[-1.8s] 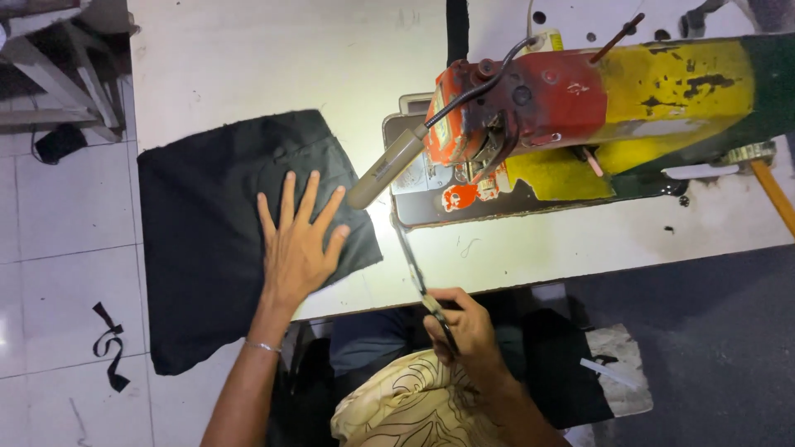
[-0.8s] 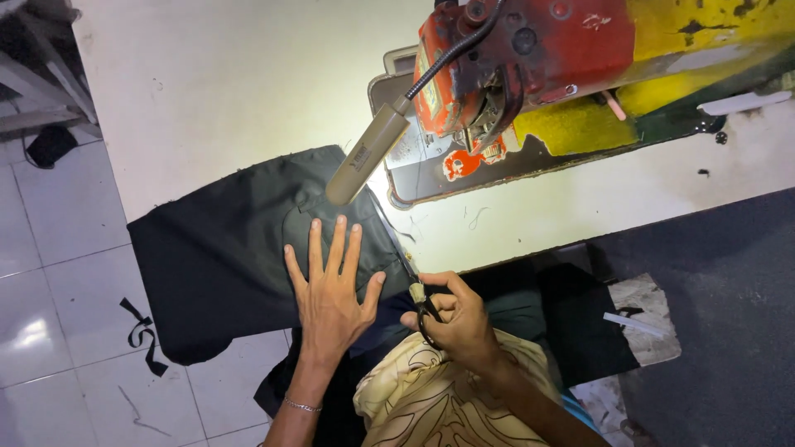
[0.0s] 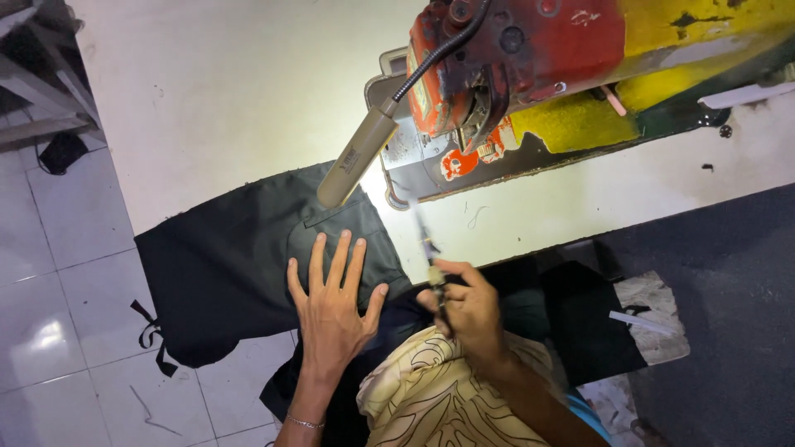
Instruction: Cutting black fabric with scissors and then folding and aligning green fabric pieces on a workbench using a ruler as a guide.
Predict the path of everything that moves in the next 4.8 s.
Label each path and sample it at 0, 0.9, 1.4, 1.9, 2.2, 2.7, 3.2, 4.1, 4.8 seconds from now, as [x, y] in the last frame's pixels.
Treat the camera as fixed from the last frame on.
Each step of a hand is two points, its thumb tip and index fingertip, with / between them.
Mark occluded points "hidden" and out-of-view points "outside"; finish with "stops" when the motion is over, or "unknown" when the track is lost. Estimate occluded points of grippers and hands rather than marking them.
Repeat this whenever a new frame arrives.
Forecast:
black fabric piece: [261, 261] [266, 276] [266, 276] [266, 276] [266, 276] [232, 282] [254, 292] [344, 421] [344, 421]
black-handled scissors: [434, 267] [436, 287] [446, 240] [482, 262] [472, 298] [439, 279] [592, 228] [532, 170] [553, 163]
left hand: [383, 283]/[362, 242] [330, 104]/[322, 72] [368, 235]/[355, 202] [476, 296]/[495, 237] [437, 382]/[431, 335] [346, 300]/[322, 264] [364, 306]/[374, 281] outside [371, 304]/[353, 292]
right hand: [418, 297]/[429, 270] [431, 332]/[442, 292] [439, 288]/[455, 254] [471, 322]/[495, 282] [508, 343]/[485, 314] [456, 301]/[436, 278] [578, 271]/[602, 239] [530, 207]/[546, 176] [548, 207]/[546, 187]

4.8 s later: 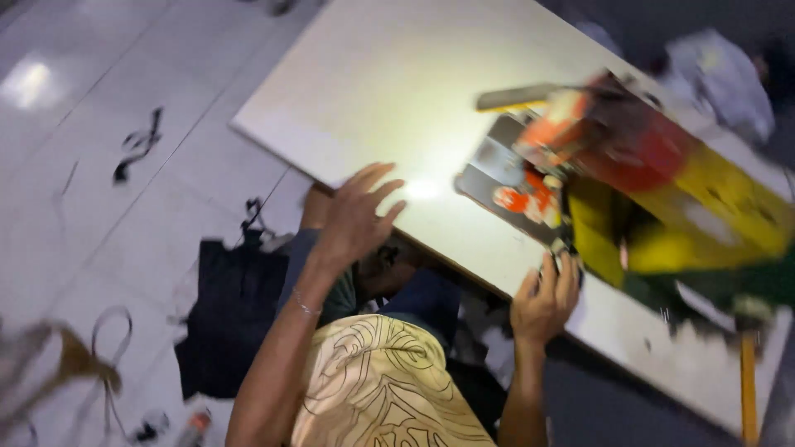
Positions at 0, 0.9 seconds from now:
black-handled scissors: [564, 242] [615, 264]
left hand: [405, 202]/[404, 183] [479, 286]/[505, 277]
right hand: [537, 269]/[547, 254] [576, 276]/[591, 271]

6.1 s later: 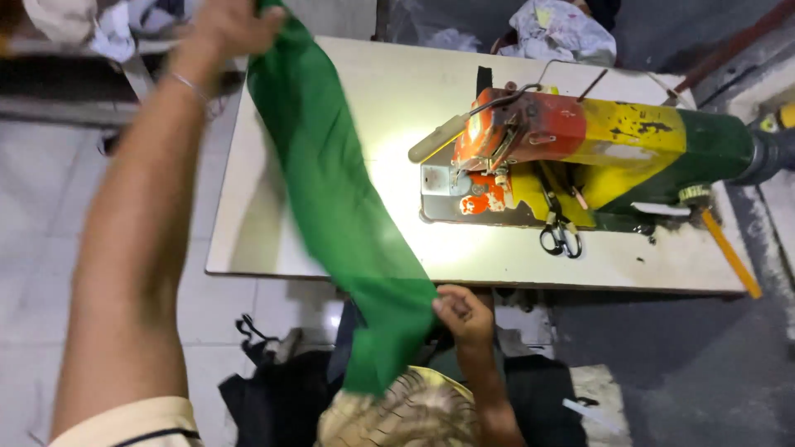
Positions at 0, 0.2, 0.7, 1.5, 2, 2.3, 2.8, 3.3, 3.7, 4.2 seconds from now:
green fabric piece: [338, 211] [327, 231] [362, 238] [375, 201] [375, 216] [353, 185] [354, 187] [351, 183] [371, 193] [366, 192]
left hand: [283, 12]/outside [337, 158]/[334, 122] [328, 215]/[312, 147] [404, 166]/[397, 128] [403, 203]/[393, 177] [436, 329]/[444, 313] [375, 170]/[380, 173] [351, 175]/[337, 143] [306, 134]/[292, 129] [237, 109]/[237, 101]
right hand: [436, 304]/[438, 294] [466, 278]/[473, 267] [515, 227]/[523, 222] [456, 379]/[468, 380] [473, 369]/[461, 364] [444, 313]/[442, 305] [400, 324]/[402, 305] [404, 277]/[417, 248] [461, 273]/[468, 255] [459, 273]/[463, 256]

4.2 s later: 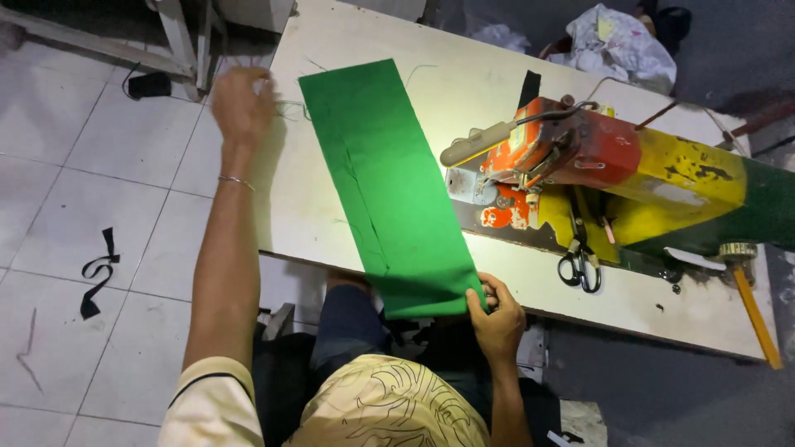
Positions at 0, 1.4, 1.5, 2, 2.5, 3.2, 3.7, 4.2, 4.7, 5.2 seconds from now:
green fabric piece: [389, 192] [407, 222] [413, 223] [408, 223] [405, 226] [410, 223] [420, 225] [419, 227] [397, 215] [390, 224]
left hand: [268, 83]/[270, 75] [352, 114]/[342, 106] [333, 120]/[324, 120] [263, 147]/[245, 122] [257, 228]/[242, 193] [343, 153]/[336, 152] [337, 113]/[328, 104] [323, 125]/[319, 115] [279, 94]/[266, 87] [277, 104]/[271, 104]
right hand: [472, 294]/[479, 277] [531, 286]/[535, 262] [546, 281]/[548, 257] [544, 278]/[539, 258] [545, 276]/[541, 257] [551, 286]/[564, 277] [532, 283]/[557, 278] [530, 272]/[540, 271] [545, 271]/[553, 265] [535, 283]/[543, 277]

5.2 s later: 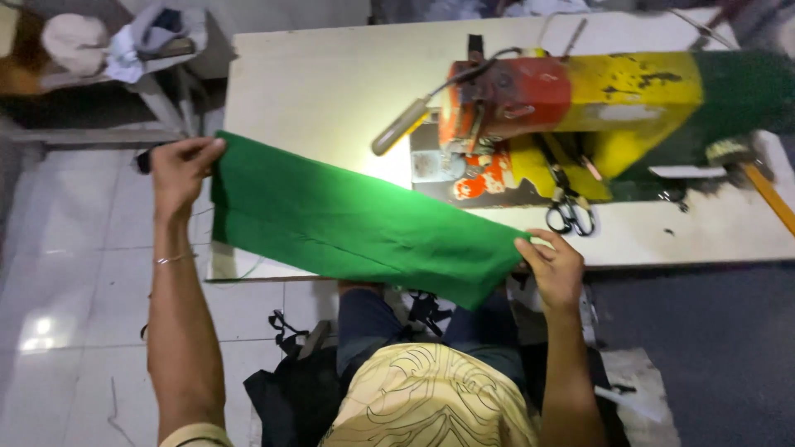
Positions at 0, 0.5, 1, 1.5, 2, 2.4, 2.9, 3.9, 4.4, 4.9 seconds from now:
green fabric piece: [358, 223] [352, 217] [318, 166] [343, 167] [346, 190] [341, 189] [345, 195] [347, 199] [326, 174] [304, 152]
left hand: [224, 142]/[220, 143] [222, 129]/[211, 124] outside [320, 31]/[326, 39] [363, 162]/[360, 160] [380, 196]/[377, 193] [393, 225]/[393, 221] [390, 249]/[387, 249] [304, 102]/[298, 99] [303, 251]/[327, 225]
right hand: [518, 242]/[526, 235] [506, 250]/[517, 234] [408, 256]/[417, 231] [390, 287]/[408, 257] [380, 283]/[398, 243] [379, 277]/[396, 238] [382, 276]/[399, 238] [390, 284]/[405, 249] [336, 259]/[336, 243] [359, 212]/[346, 183]

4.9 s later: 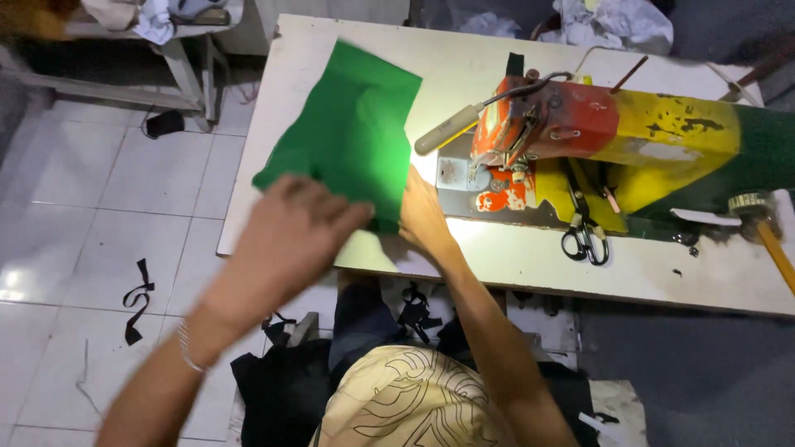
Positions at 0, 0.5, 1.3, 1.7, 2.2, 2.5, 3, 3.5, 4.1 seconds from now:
green fabric piece: [348, 137] [358, 165] [370, 194] [375, 194] [374, 208] [373, 205] [375, 205] [341, 99] [337, 162]
left hand: [337, 234]/[366, 212] [366, 273]/[371, 268] [374, 189]/[379, 164] [359, 150]/[371, 129] [365, 152]/[370, 140] [362, 149]/[367, 137] [363, 145]/[366, 140] [331, 50]/[336, 42] [367, 235]/[362, 210]
right hand: [385, 205]/[378, 174] [416, 279]/[391, 241] [413, 250]/[435, 208] [418, 236]/[439, 198] [417, 243]/[435, 208] [421, 239]/[440, 209] [418, 239]/[439, 210] [433, 232]/[455, 210] [429, 233]/[443, 218]

